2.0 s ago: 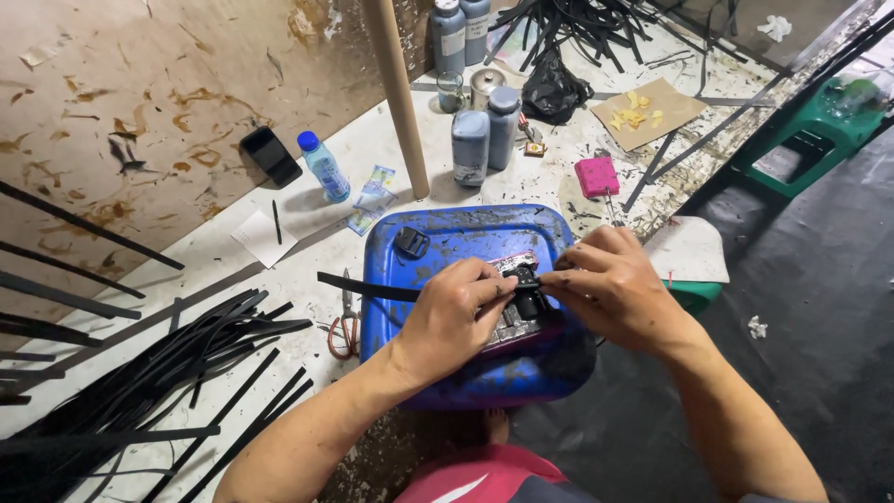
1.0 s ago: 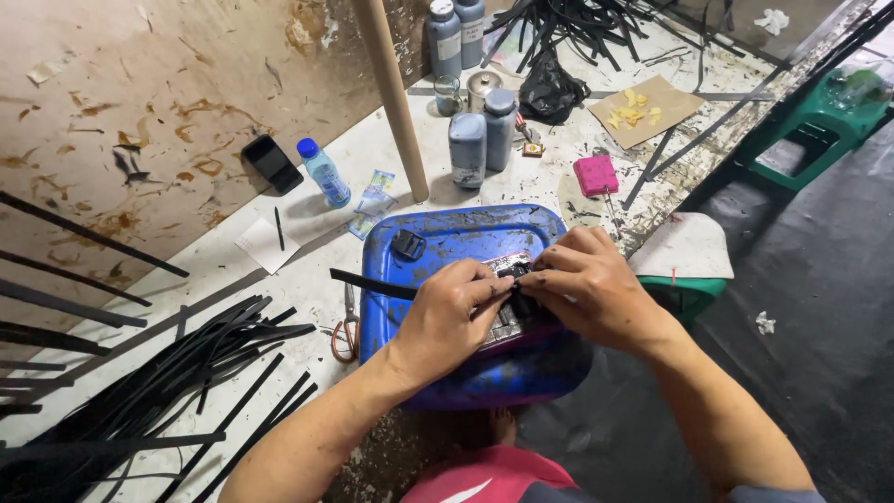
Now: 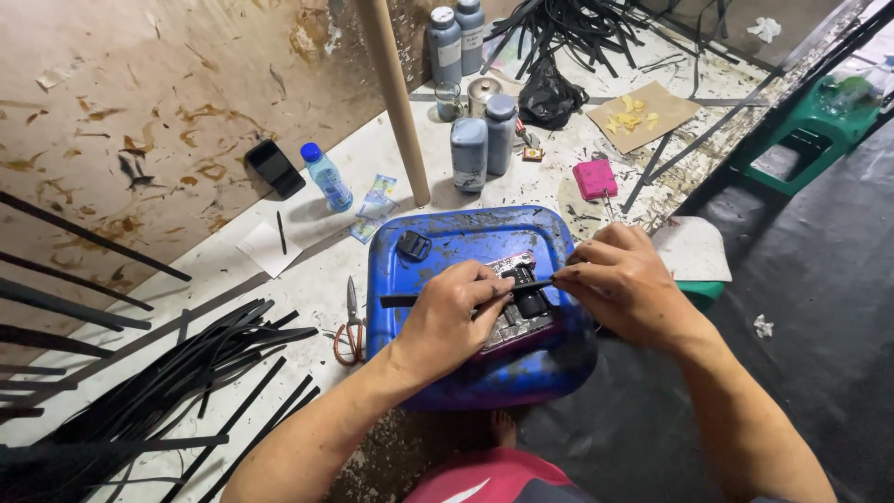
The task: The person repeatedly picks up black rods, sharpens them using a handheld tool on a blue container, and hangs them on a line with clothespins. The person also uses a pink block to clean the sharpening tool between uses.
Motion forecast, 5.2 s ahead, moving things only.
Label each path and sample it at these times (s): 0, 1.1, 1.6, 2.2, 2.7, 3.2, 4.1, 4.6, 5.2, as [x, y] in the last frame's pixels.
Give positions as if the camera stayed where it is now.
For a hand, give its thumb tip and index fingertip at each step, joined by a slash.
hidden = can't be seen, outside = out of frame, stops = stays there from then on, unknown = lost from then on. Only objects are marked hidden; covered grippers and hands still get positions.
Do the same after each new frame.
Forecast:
long black strip: [531, 285] [521, 286] [532, 287] [568, 280] [589, 273] [593, 265] [589, 261] stops
left hand: [509, 291]/[515, 290] [510, 296]/[518, 291] [505, 291]/[511, 298] [537, 275]/[531, 278] [561, 274]/[555, 267] [562, 272]/[578, 248] [557, 271]/[580, 243] [557, 270]/[574, 244] [552, 266]/[571, 241]
right hand: [553, 282]/[556, 284] [526, 291]/[531, 291] [549, 287]/[555, 289] [589, 282]/[588, 278] [619, 275]/[611, 271] [632, 255]/[627, 267] [637, 248]/[634, 273] [639, 256]/[632, 274] [630, 248]/[627, 274]

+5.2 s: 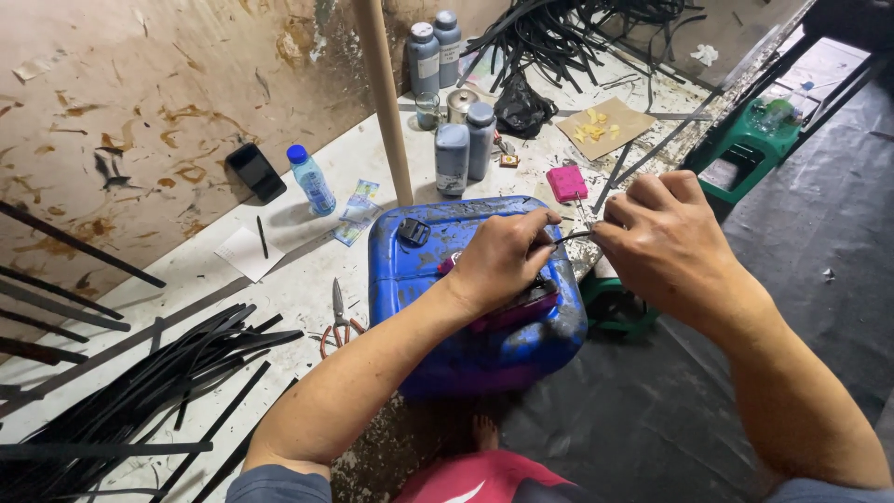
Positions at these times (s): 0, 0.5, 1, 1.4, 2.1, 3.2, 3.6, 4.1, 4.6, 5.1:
long black strip: [574, 236] [601, 242] [627, 298] [642, 405] outside outside outside outside outside outside
left hand: [543, 246]/[560, 221] [547, 270]/[575, 232] [616, 305]/[605, 315] [625, 412]/[619, 411] outside outside outside outside outside outside
right hand: [615, 222]/[614, 245] [626, 248]/[633, 251] [650, 315]/[655, 308] [662, 388]/[667, 376] outside [725, 492]/[720, 486] [766, 488]/[756, 482] outside/[829, 502] outside outside

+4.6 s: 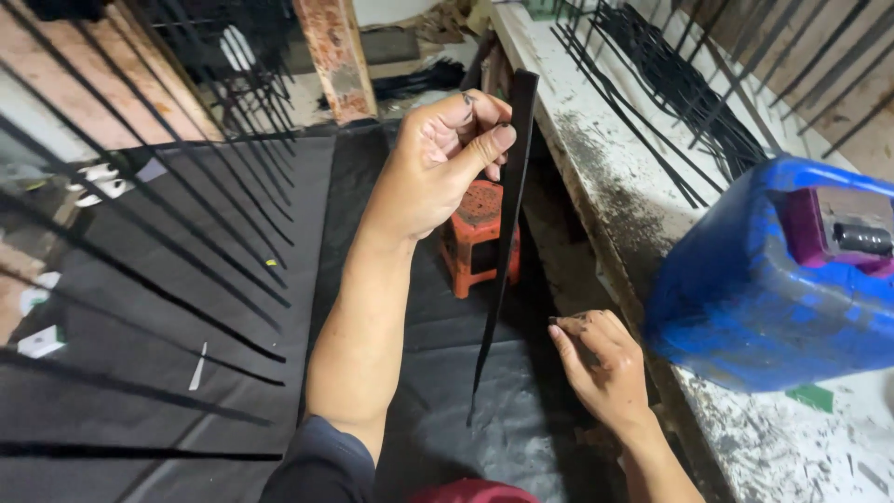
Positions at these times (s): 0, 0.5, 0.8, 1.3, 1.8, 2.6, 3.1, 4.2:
long black strip: [506, 245] [514, 286] [531, 294] [540, 291] [533, 334] outside outside hidden
left hand: [512, 132]/[504, 140] [498, 145]/[493, 145] [507, 149]/[501, 150] [502, 170]/[496, 176] [479, 209]/[470, 216] outside outside unknown
right hand: [554, 329]/[556, 329] [566, 355]/[566, 352] [583, 360]/[583, 359] [584, 366]/[584, 366] [581, 395]/[580, 394] outside outside outside

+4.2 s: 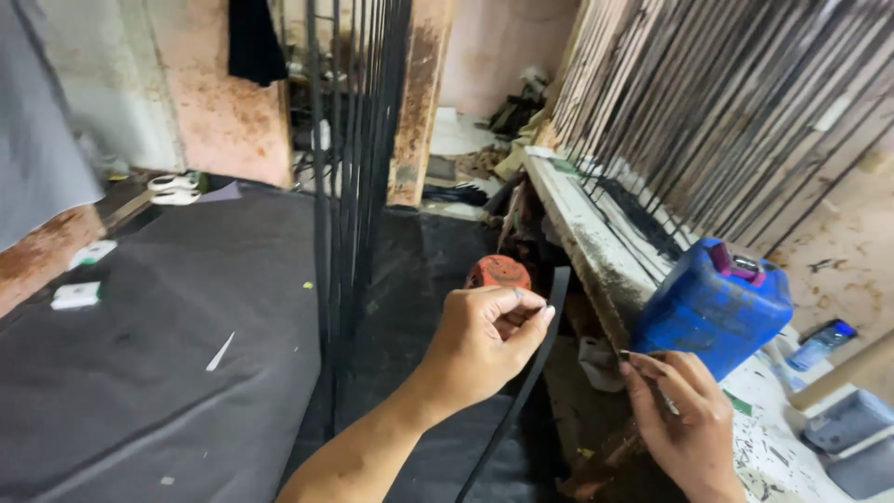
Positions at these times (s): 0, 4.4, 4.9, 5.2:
long black strip: [528, 384] outside stops
left hand: [549, 314]/[548, 317] outside outside outside

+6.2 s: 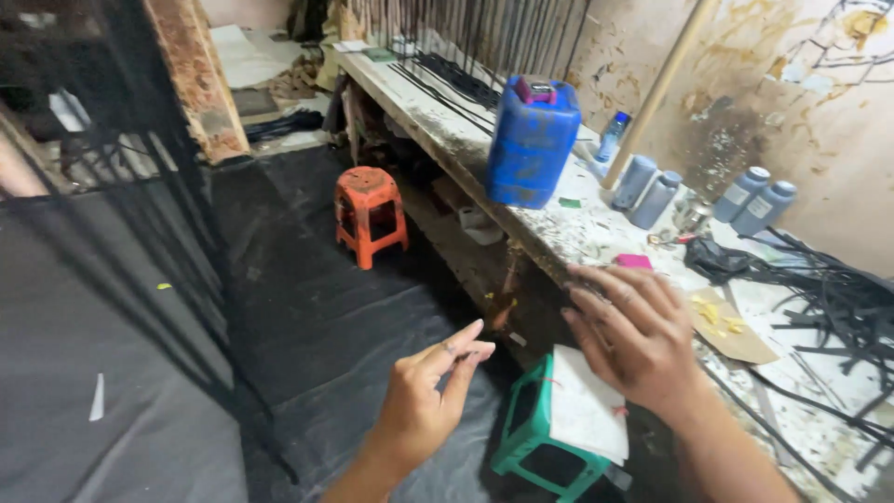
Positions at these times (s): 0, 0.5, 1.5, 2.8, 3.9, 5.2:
pink block: [633, 261] [633, 261] [633, 261] [626, 237] [593, 181] [441, 77]
left hand: [476, 358]/[480, 325] [535, 287]/[537, 267] [515, 199]/[522, 191] [558, 196]/[566, 196] [560, 170]/[569, 167] [433, 87]/[441, 59]
right hand: [568, 313]/[570, 298] [583, 302]/[585, 290] [530, 210]/[532, 207] [615, 234]/[642, 241] [577, 192]/[612, 181] [444, 106]/[468, 83]

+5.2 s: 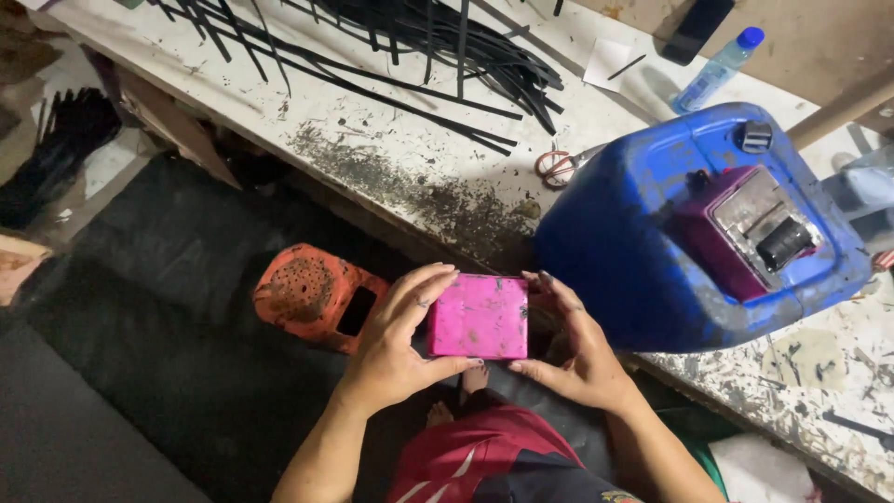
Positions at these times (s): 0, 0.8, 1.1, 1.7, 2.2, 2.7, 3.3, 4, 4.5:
pink block: [479, 316] [597, 133] [632, 139] [694, 140] [708, 153] [702, 158] [706, 150] [723, 141] [731, 146]
purple box tool with black roller: [747, 232] [711, 230] [726, 238] [753, 234] [755, 234] [734, 229] [746, 233] [733, 250] [739, 250]
left hand: [476, 360]/[457, 273] [547, 215]/[594, 126] [588, 194]/[659, 126] [651, 184]/[724, 122] [665, 193]/[733, 139] [659, 204]/[733, 150] [646, 196]/[745, 121] [661, 181]/[753, 120] [668, 183]/[756, 131]
right hand: [513, 365]/[544, 277] [664, 246]/[739, 154] [679, 254]/[770, 160] [701, 249]/[803, 158] [702, 247]/[807, 155] [680, 244]/[779, 158] [703, 259]/[831, 163] [711, 294]/[875, 240] [714, 298]/[880, 238]

